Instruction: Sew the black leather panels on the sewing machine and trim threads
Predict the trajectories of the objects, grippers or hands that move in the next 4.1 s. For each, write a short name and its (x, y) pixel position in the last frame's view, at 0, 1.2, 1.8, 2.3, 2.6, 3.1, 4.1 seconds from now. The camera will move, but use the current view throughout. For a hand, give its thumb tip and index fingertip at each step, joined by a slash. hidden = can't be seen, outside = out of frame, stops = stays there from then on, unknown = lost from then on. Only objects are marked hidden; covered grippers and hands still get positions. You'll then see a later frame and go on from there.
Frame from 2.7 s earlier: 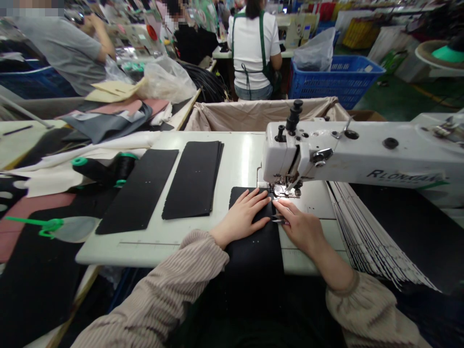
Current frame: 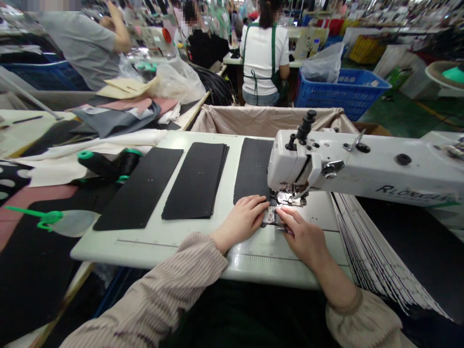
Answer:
black leather panel: (256, 170) (256, 166) (257, 166) (239, 224) (242, 272) (260, 247) (260, 246)
small metal thread snips: (283, 226) (284, 226) (284, 226) (291, 235) (307, 288) (358, 304) (334, 293)
left hand: (263, 215)/(271, 205) (266, 213)/(271, 197) (266, 212)/(271, 195) (257, 269)/(250, 233) (205, 318)/(241, 287) (318, 296)/(320, 277) (324, 290)/(321, 290)
right hand: (287, 226)/(277, 209) (287, 226)/(277, 210) (288, 227)/(278, 210) (294, 240)/(285, 223) (309, 285)/(295, 259) (350, 305)/(348, 297) (338, 300)/(335, 303)

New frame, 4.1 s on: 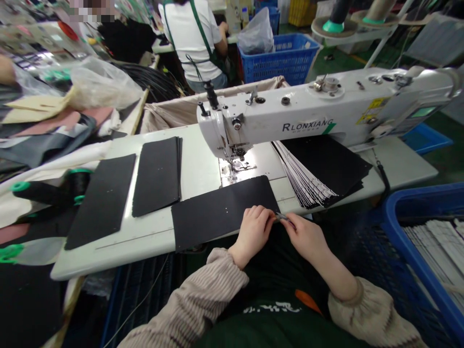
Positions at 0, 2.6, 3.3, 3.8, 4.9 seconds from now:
black leather panel: (226, 210) (323, 170) (322, 164) stops
black leather panel: (103, 200) (97, 196) (217, 246) (225, 225) (226, 222)
small metal thread snips: (283, 218) (348, 206) (236, 191) (238, 188) (239, 188)
left hand: (274, 218)/(274, 219) (108, 225)/(112, 211) (219, 222)/(218, 203) (230, 194)/(228, 175) (229, 192)/(229, 174)
right hand: (285, 221)/(286, 225) (333, 209)/(324, 193) (238, 193)/(227, 183) (242, 188)/(233, 176) (241, 187)/(232, 176)

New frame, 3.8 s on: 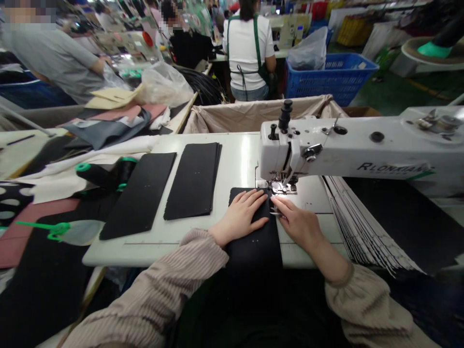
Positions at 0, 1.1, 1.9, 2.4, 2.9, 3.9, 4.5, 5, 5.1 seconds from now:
black leather panel: (254, 251) (255, 248) (250, 233) (251, 216) (252, 199) (248, 174) (247, 161) stops
left hand: (267, 220)/(269, 197) (267, 217)/(270, 196) (264, 213)/(270, 201) (263, 212)/(270, 202) (262, 211)/(270, 202) (259, 209)/(269, 200) (261, 203)/(266, 190) stops

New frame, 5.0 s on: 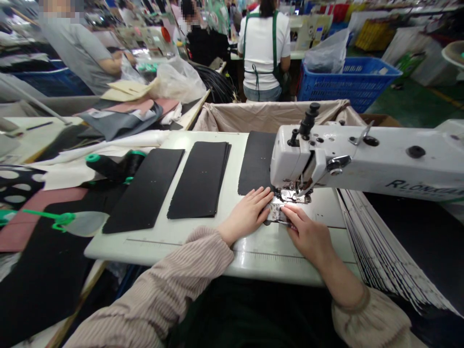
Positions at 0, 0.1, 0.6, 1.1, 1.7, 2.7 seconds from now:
black leather panel: (258, 163) (258, 162) (260, 163) (254, 190) (265, 259) (276, 252)
small metal thread snips: (286, 223) (287, 223) (288, 222) (291, 220) (366, 298) (350, 293)
left hand: (269, 210)/(275, 195) (269, 210)/(275, 194) (270, 210)/(274, 191) (273, 206)/(263, 190) (239, 298)/(264, 270) (336, 287)/(331, 284)
right hand: (292, 224)/(282, 207) (291, 224)/(282, 207) (290, 224)/(283, 208) (293, 223)/(287, 210) (358, 292)/(342, 273) (351, 301)/(347, 297)

